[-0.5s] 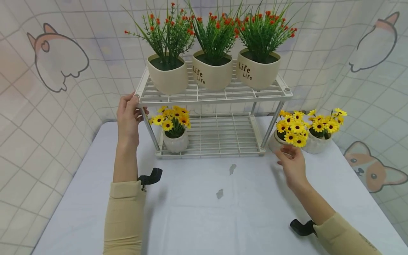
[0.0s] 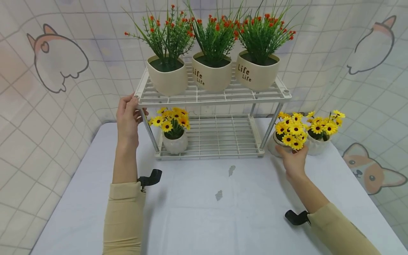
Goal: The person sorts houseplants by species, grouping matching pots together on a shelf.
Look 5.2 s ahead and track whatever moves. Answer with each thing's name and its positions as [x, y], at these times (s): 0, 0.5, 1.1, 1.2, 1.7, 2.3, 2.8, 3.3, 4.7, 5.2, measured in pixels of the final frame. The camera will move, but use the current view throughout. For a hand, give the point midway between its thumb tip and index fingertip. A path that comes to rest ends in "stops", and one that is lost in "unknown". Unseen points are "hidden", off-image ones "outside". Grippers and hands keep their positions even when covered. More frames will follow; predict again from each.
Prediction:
yellow sunflowers in white pot: [287, 136] [287, 136] [287, 136] [287, 136] [289, 140] [287, 150] [273, 158] [253, 154] [215, 135] [211, 131]
right hand: [286, 142] [282, 135] [282, 135] [282, 135] [282, 139] [278, 149] [263, 158] [246, 158] [213, 138] [211, 135]

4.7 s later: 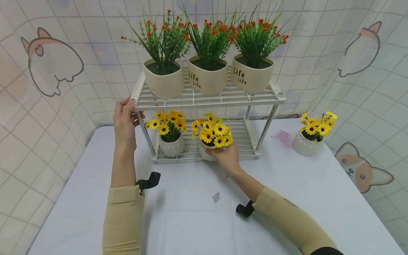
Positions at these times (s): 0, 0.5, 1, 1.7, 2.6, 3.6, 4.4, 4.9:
yellow sunflowers in white pot: [312, 135] [312, 135] [312, 135] [312, 135] [312, 135] [313, 134] [299, 143] [277, 153]
right hand: [210, 140] [208, 137] [208, 136] [225, 148] [305, 142] [305, 136] [292, 146] [271, 156]

